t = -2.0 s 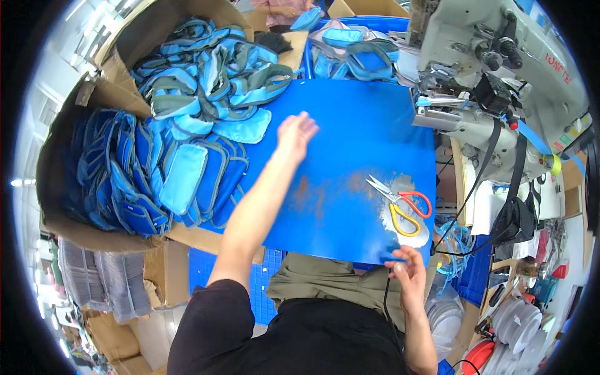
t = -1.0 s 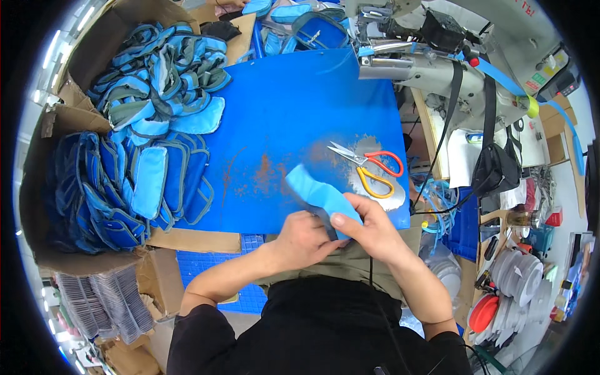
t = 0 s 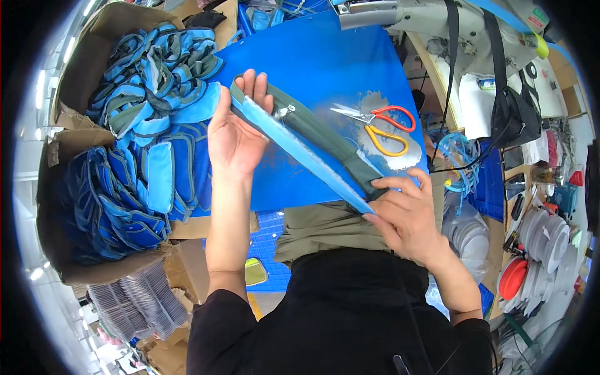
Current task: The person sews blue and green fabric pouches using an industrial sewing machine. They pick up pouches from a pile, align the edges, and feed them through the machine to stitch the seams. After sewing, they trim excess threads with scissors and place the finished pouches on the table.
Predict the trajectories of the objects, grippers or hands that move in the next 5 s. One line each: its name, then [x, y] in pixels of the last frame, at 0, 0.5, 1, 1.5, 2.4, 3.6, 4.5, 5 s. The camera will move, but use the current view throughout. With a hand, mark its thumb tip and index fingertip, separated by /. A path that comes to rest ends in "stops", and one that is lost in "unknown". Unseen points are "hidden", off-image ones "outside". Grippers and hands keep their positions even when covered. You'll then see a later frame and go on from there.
light blue and green zippered fabric loop: [307, 148] [310, 150] [306, 148] [330, 153] [338, 138] [328, 150] [305, 172] [314, 178]
blue mesh pouch panel with gray trim: [160, 176] [160, 176] [160, 176] [160, 176] [160, 176] [160, 176] [159, 175] [167, 141]
left hand: [216, 93]/[236, 79] [229, 92]/[248, 77] [214, 95]/[233, 79] [282, 118]/[318, 110] [335, 135]/[296, 85] [302, 125]/[301, 98] [176, 188]/[164, 184] [131, 162]/[134, 155]
right hand: [369, 220]/[373, 208] [363, 219]/[367, 209] [377, 212]/[384, 208] [363, 195]/[367, 191] [356, 166]/[367, 151] [350, 168]/[352, 162] [345, 190]/[342, 186] [349, 207]/[346, 203]

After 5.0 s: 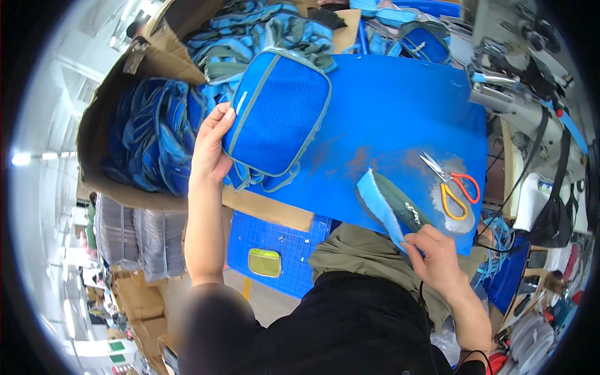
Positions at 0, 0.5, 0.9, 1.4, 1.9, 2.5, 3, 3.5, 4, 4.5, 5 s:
light blue and green zippered fabric loop: [392, 209] [398, 222] [395, 250] [395, 255] [394, 253] [387, 256] [406, 230] [415, 228] [416, 223] [427, 216] [429, 218]
blue mesh pouch panel with gray trim: [277, 112] [342, 127] [378, 162] [374, 165] [378, 171] [383, 180] [431, 218] [442, 216] [464, 222] [483, 229] [491, 229]
left hand: [232, 112]/[237, 108] [293, 126]/[296, 120] [376, 154]/[382, 126] [389, 154]/[397, 122] [376, 143]/[376, 124] [359, 149]/[363, 145] [413, 201]/[419, 191] [423, 199]/[418, 200] [422, 195]/[417, 189] [419, 193]/[411, 191] [420, 196]/[413, 194]
right hand: [408, 245]/[409, 242] [401, 261]/[402, 256] [392, 294]/[394, 290] [392, 300]/[394, 294] [393, 297]/[394, 292] [382, 299]/[378, 294] [428, 225]/[430, 219] [432, 224]/[434, 220] [435, 225]/[438, 222] [444, 225]/[448, 221] [447, 222]/[459, 232]

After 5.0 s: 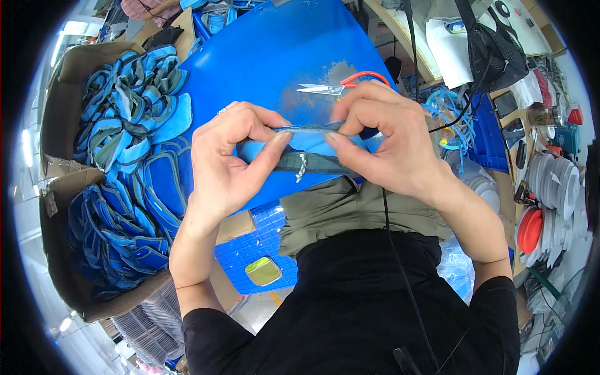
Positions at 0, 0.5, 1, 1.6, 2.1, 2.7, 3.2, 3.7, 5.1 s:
light blue and green zippered fabric loop: [307, 153] [306, 155] [307, 187] [256, 146] [251, 43] [250, 38] [250, 34] [252, 29] [246, 20]
blue mesh pouch panel with gray trim: [307, 128] [304, 134] [303, 152] [281, 150] [269, 52] [267, 46] [267, 40] [277, 46] hidden
left hand: [283, 137]/[269, 143] [279, 144]/[263, 155] [267, 164]/[251, 181] [230, 73]/[194, 77] [244, 0]/outside outside outside outside [251, 70]/[248, 66]
right hand: [336, 141]/[361, 140] [336, 142]/[365, 141] [341, 152]/[374, 151] [309, 98]/[291, 95] [284, 9]/[271, 20] outside/[270, 7] outside outside outside

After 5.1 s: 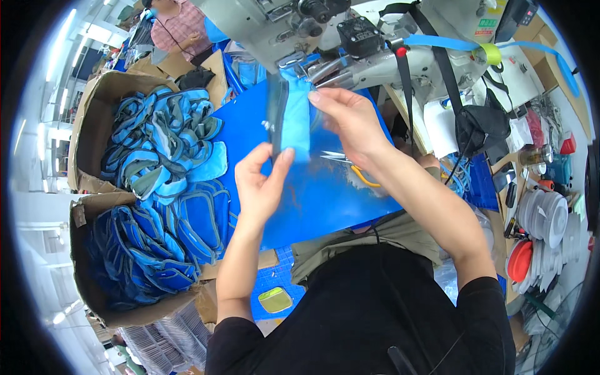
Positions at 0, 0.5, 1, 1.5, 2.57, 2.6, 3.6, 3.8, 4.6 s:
light blue and green zippered fabric loop: [289, 117] [312, 137] [310, 141] [297, 124] [297, 114] stops
left hand: [293, 157]/[290, 153] [290, 119]/[281, 92] [299, 120]/[304, 106] [282, 100]/[270, 85] [302, 111]/[307, 97] [300, 109]/[305, 96] [304, 115]/[306, 106] stops
right hand: [313, 98]/[314, 98] [337, 152]/[321, 162] [321, 164]/[322, 189] [319, 118]/[318, 114] [304, 108]/[309, 98] [303, 106]/[308, 96] [305, 114]/[312, 105] [308, 113]/[310, 100] [308, 117]/[309, 105]

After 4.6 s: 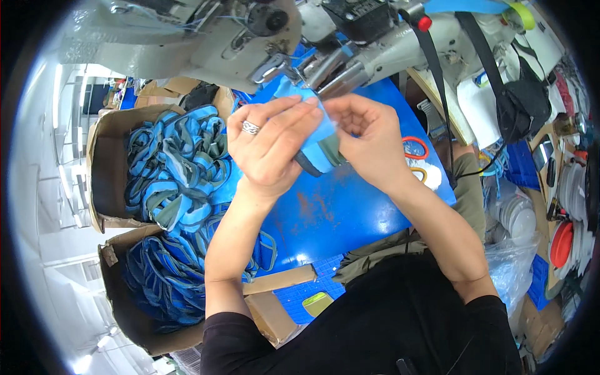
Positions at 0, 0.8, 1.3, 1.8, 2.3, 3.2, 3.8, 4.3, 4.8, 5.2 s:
light blue and green zippered fabric loop: [311, 129] [310, 142] [302, 149] [313, 142] [284, 130] [274, 124] [315, 131] [306, 125] [299, 137] [309, 132]
blue mesh pouch panel with gray trim: hidden [328, 122] [331, 138] [331, 135] [330, 133] [324, 128] hidden hidden hidden hidden
left hand: [310, 127]/[314, 114] [307, 134]/[304, 110] [302, 129]/[310, 113] [325, 144]/[322, 114] [280, 116]/[280, 93] [269, 117]/[276, 89] [313, 135]/[314, 98] [268, 114]/[293, 111] [273, 113]/[292, 107] [306, 112]/[301, 104]
right hand: [322, 127]/[321, 111] [327, 141]/[324, 119] [325, 143]/[323, 118] [327, 131]/[321, 115] [317, 120]/[317, 102] [320, 118]/[317, 103] [323, 120]/[320, 102] [313, 105]/[317, 90] [307, 127]/[320, 116] [313, 126]/[322, 110]

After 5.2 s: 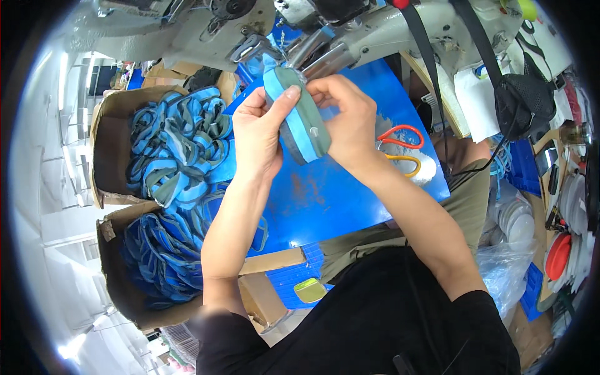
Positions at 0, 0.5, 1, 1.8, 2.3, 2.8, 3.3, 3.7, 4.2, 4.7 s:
light blue and green zippered fabric loop: [295, 111] [300, 110] [302, 113] [307, 123] [305, 122] [300, 125] [303, 121] [304, 113] [299, 109] [296, 103]
blue mesh pouch panel with gray trim: hidden hidden hidden [350, 149] [350, 145] [337, 133] hidden hidden hidden hidden
left hand: [293, 91]/[290, 85] [301, 88]/[279, 76] [300, 80]/[272, 61] [306, 90]/[296, 77] [300, 69]/[286, 62] [290, 110]/[302, 104] [304, 87]/[309, 96] [305, 79]/[306, 87] [299, 67]/[299, 70] [303, 82]/[305, 81]
right hand: [300, 106]/[310, 90] [307, 110]/[314, 92] [305, 109]/[311, 90] [321, 121]/[315, 103] [327, 120]/[317, 102] [325, 139]/[318, 115] [335, 136]/[327, 122] [336, 132]/[330, 120] [327, 115]/[319, 103] [320, 111]/[316, 100]

